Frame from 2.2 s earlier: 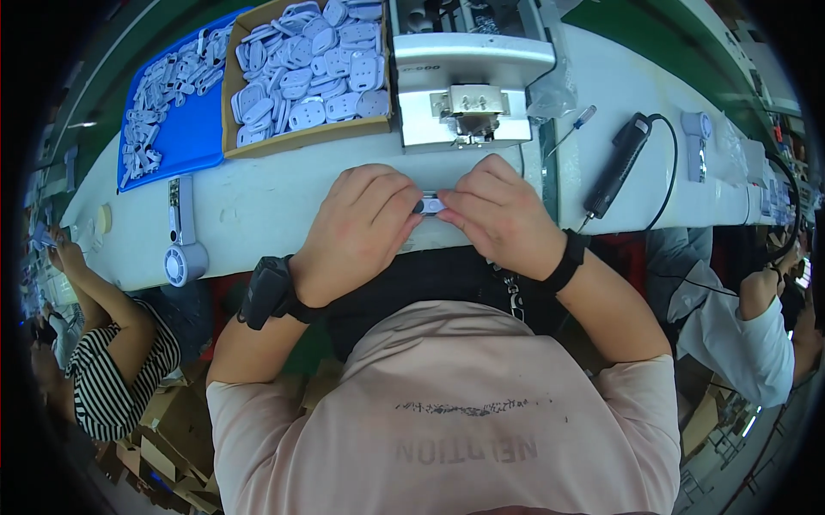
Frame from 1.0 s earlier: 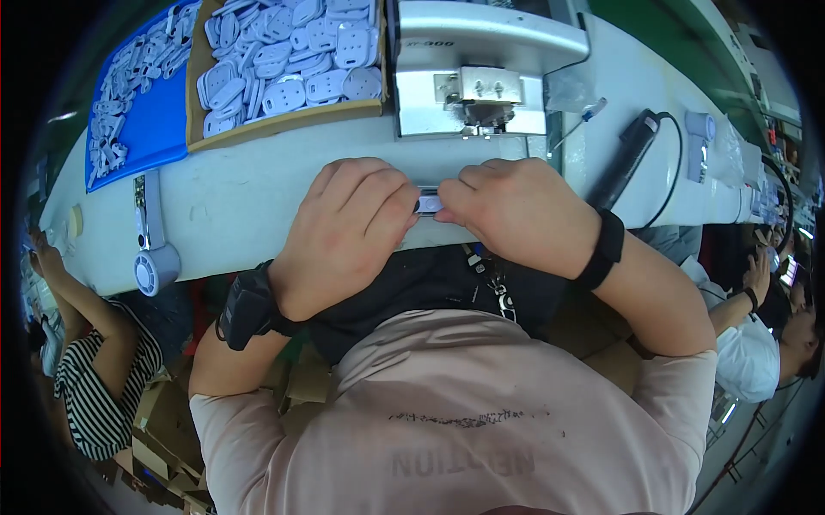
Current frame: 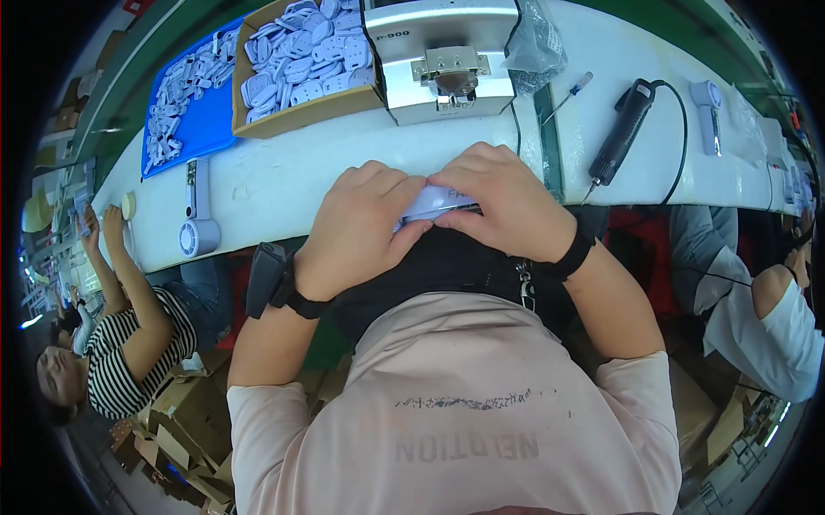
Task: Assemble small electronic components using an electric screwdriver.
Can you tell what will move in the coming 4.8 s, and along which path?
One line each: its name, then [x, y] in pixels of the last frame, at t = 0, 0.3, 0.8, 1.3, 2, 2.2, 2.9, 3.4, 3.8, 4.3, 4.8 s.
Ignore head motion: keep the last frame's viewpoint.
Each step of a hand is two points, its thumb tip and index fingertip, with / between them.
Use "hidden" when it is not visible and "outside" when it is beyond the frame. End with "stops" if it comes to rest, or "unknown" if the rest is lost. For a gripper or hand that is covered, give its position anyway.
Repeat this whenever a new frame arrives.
lavender handheld fan: [428, 203] [431, 204] [422, 190] [412, 162] [146, 231] [172, 206] [167, 220] stops
lavender handheld fan: [708, 115] [708, 115] [708, 115] [708, 115] [708, 115] [708, 115] [700, 102] [507, 187] [483, 184] [465, 183] [458, 174]
lavender plastic end cap: hidden hidden hidden hidden hidden hidden hidden hidden [353, 58] [299, 77] [417, 147]
narrow lavender button cover: [426, 204] [424, 214] [417, 201] [415, 162] hidden hidden hidden hidden hidden hidden hidden
left hand: [425, 227]/[424, 188] [421, 223]/[424, 186] [413, 205]/[417, 166] [391, 194]/[386, 137] [155, 243]/[144, 240] [173, 224]/[165, 216] [162, 210]/[140, 191] [328, 60]/[324, 31] [350, 55]/[350, 35] [308, 83]/[310, 56] [405, 155]/[415, 109]
right hand: [452, 221]/[438, 183] [450, 222]/[439, 185] [451, 206]/[438, 168] [615, 127]/[628, 133] [602, 117]/[610, 115] [585, 110]/[601, 116] [699, 123]/[713, 119] [541, 215]/[546, 170] [516, 203]/[515, 161] [476, 199]/[472, 155] [462, 197]/[457, 151]

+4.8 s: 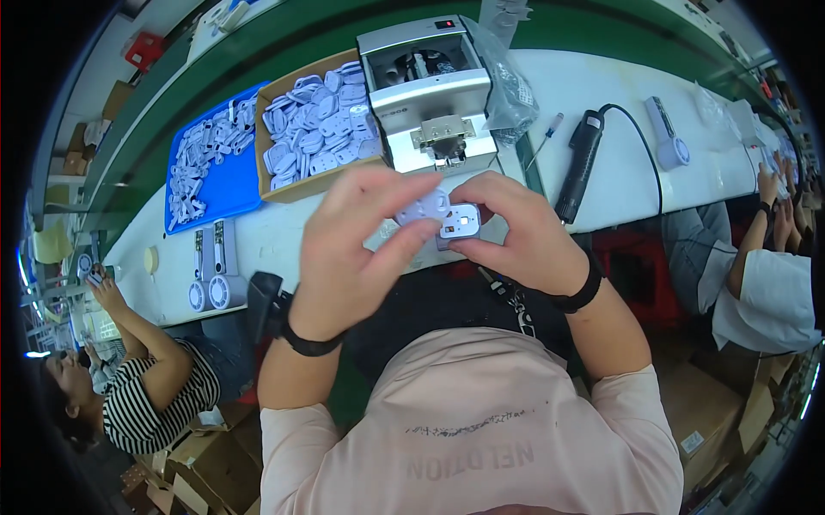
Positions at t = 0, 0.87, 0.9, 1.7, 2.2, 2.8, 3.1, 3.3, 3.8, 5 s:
lavender handheld fan: [458, 225] [440, 236] [445, 235] [470, 227] [455, 227] [441, 252] [441, 251] [437, 252] [443, 245] [444, 245]
black electric screwdriver: [580, 167] [580, 167] [580, 167] [580, 167] [586, 162] [571, 150] [550, 98] [493, 74] [579, 170] [505, 88]
lavender plastic end cap: [423, 207] [418, 234] [421, 231] [445, 225] [462, 222] [459, 247] [459, 247] [457, 244] [463, 235] [464, 238]
left hand: [414, 215]/[418, 177] [404, 244]/[407, 212] [405, 246]/[406, 214] [450, 246]/[452, 219] [473, 246]/[466, 215] [469, 267]/[459, 225] [473, 266]/[464, 224] [466, 266]/[458, 222] [474, 253]/[466, 214] [478, 263]/[461, 218]
right hand: [463, 243]/[454, 206] [450, 246]/[445, 211] [447, 248]/[442, 214] [462, 247]/[458, 210] [583, 151]/[588, 150] [533, 182]/[545, 131] [455, 127]/[482, 78] [418, 123]/[431, 78] [637, 166]/outside [482, 75]/[491, 7]

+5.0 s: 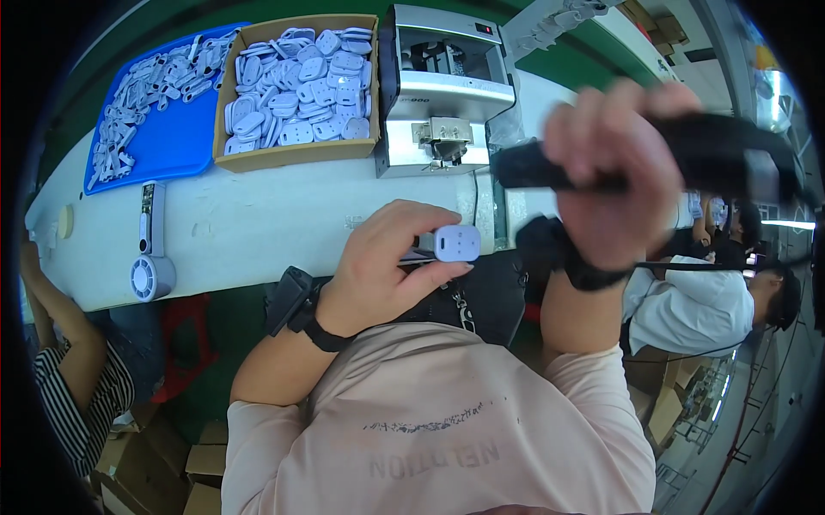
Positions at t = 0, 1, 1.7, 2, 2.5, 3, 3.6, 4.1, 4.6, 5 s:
lavender handheld fan: [432, 247] [437, 241] [441, 243] [442, 243] [469, 240] [401, 220] [401, 220] [401, 220] [399, 217] [409, 219]
black electric screwdriver: [632, 157] [646, 254] [641, 266] [647, 265] [619, 189] [538, 178] [544, 178] stops
lavender plastic end cap: [456, 243] [462, 235] [468, 238] [468, 238] [491, 235] hidden hidden hidden hidden hidden
narrow lavender button cover: hidden hidden hidden hidden hidden hidden [165, 98] [408, 281] [410, 218] [413, 221]
left hand: [465, 269]/[459, 223] [467, 263]/[461, 216] [472, 263]/[467, 216] [474, 263]/[469, 219] [456, 259]/[484, 222] [280, 131]/[275, 125] [170, 104]/[168, 96] [380, 289]/[384, 270] [393, 236]/[402, 208] [398, 237]/[405, 212]
right hand: [622, 138]/[642, 87] [689, 318]/[713, 210] [646, 329]/[694, 222] [639, 290]/[681, 202] [636, 160]/[621, 147] [543, 159]/[553, 152] [546, 189]/[560, 161] [430, 296]/[426, 284] [420, 229]/[417, 210] [434, 234]/[433, 216]

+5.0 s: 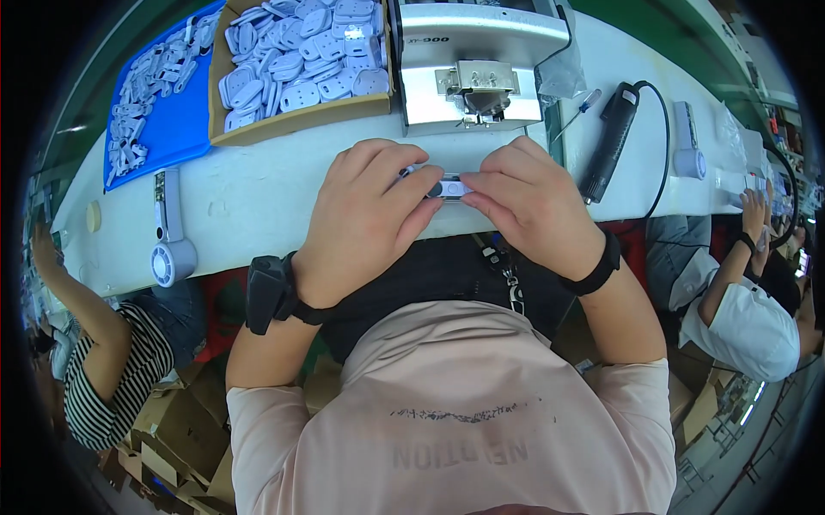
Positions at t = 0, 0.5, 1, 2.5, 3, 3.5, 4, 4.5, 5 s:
lavender handheld fan: [441, 187] [440, 191] [447, 212] [105, 254] [140, 216] [141, 237] stops
lavender handheld fan: [688, 143] [688, 143] [688, 143] [688, 143] [690, 140] [689, 191] [490, 197] [485, 196] [515, 212]
lavender plastic end cap: hidden hidden hidden hidden hidden hidden [321, 42] [343, 89] [492, 200]
narrow lavender button cover: [449, 188] [447, 196] [444, 224] hidden hidden hidden hidden hidden hidden
left hand: [430, 207]/[437, 179] [422, 212]/[434, 191] [434, 234]/[440, 192] [117, 266]/[109, 257] [146, 213]/[138, 192] [276, 177]/[269, 152] [331, 55]/[330, 35] [339, 124]/[334, 75] [469, 225]/[503, 207]
right hand: [474, 204]/[472, 183] [469, 203]/[470, 179] [468, 230]/[463, 186] [553, 215]/[561, 187] [694, 131]/[707, 131] [674, 187]/[691, 158] [469, 214]/[479, 159] [466, 213]/[476, 160] [465, 219]/[473, 167]

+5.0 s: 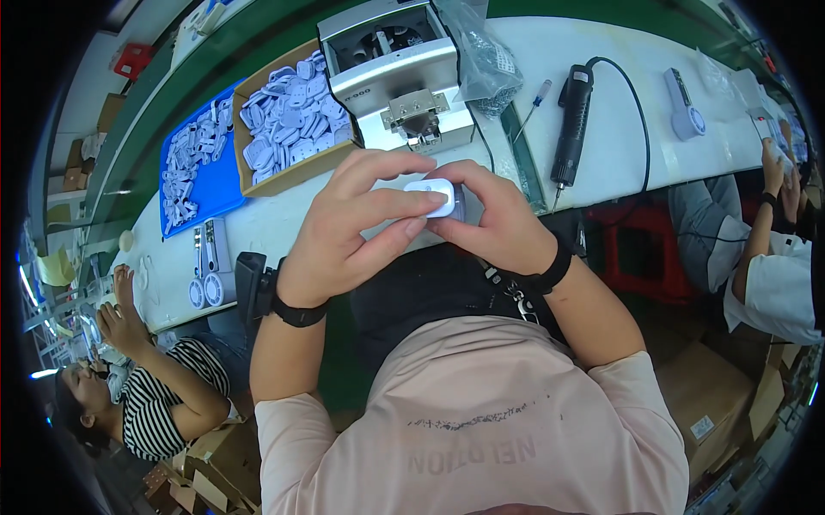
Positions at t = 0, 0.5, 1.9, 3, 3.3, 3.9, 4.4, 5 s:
lavender handheld fan: [446, 202] [439, 199] [437, 227] [356, 227] stops
black electric screwdriver: [571, 126] [571, 126] [574, 118] [478, 38] [509, 72] [375, 136] [368, 146] [435, 51]
lavender plastic end cap: [429, 198] [409, 204] [430, 212] [423, 218] [430, 212] [434, 212] [445, 214] [440, 216]
left hand: [418, 222]/[437, 201] [415, 232]/[417, 198] [439, 230]/[424, 194] [441, 242]/[418, 201] [444, 232]/[420, 191] [448, 227]/[424, 190] [459, 242]/[432, 189] [458, 242]/[429, 195]
right hand: [439, 226]/[434, 181] [437, 226]/[431, 179] [564, 117]/[573, 111] [401, 82]/[410, 27] [454, 94]/[448, 27] [318, 155]/[238, 10] [292, 209]/[236, 47] [390, 105]/[385, 54]

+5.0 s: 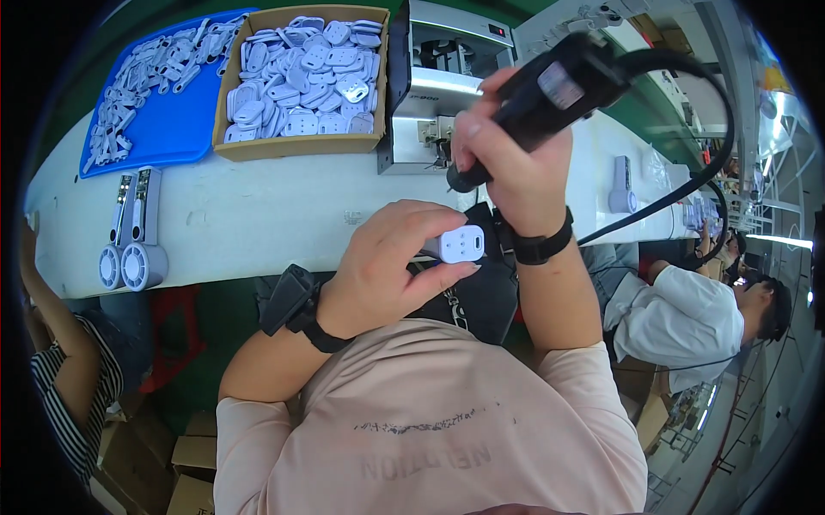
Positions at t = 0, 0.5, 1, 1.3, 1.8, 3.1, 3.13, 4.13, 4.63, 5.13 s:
lavender handheld fan: [438, 247] [439, 244] [442, 246] [444, 244] [438, 245] [440, 244] [441, 244] [402, 248] [387, 229] [387, 229]
black electric screwdriver: [539, 109] [643, 271] [631, 255] [634, 266] [590, 110] [658, 247] [658, 265] [664, 261] [547, 186] [540, 188]
lavender plastic end cap: [462, 243] [461, 237] [463, 241] [465, 238] [460, 242] [463, 240] [463, 239] [425, 242] hidden hidden
left hand: [467, 270]/[462, 223] [466, 262]/[463, 217] [469, 265]/[464, 220] [471, 264]/[467, 219] [466, 268]/[462, 223] [467, 268]/[464, 220] [468, 267]/[467, 219] [420, 267]/[433, 217] [331, 240]/[331, 203] [185, 78]/[181, 53]
right hand: [470, 128]/[491, 81] [688, 321]/[726, 205] [653, 326]/[701, 195] [629, 325]/[683, 200] [532, 99]/[560, 65] [698, 275]/[727, 177] [711, 331]/[756, 235] [730, 267]/[733, 179] [554, 167]/[558, 165] [572, 188]/[584, 176]

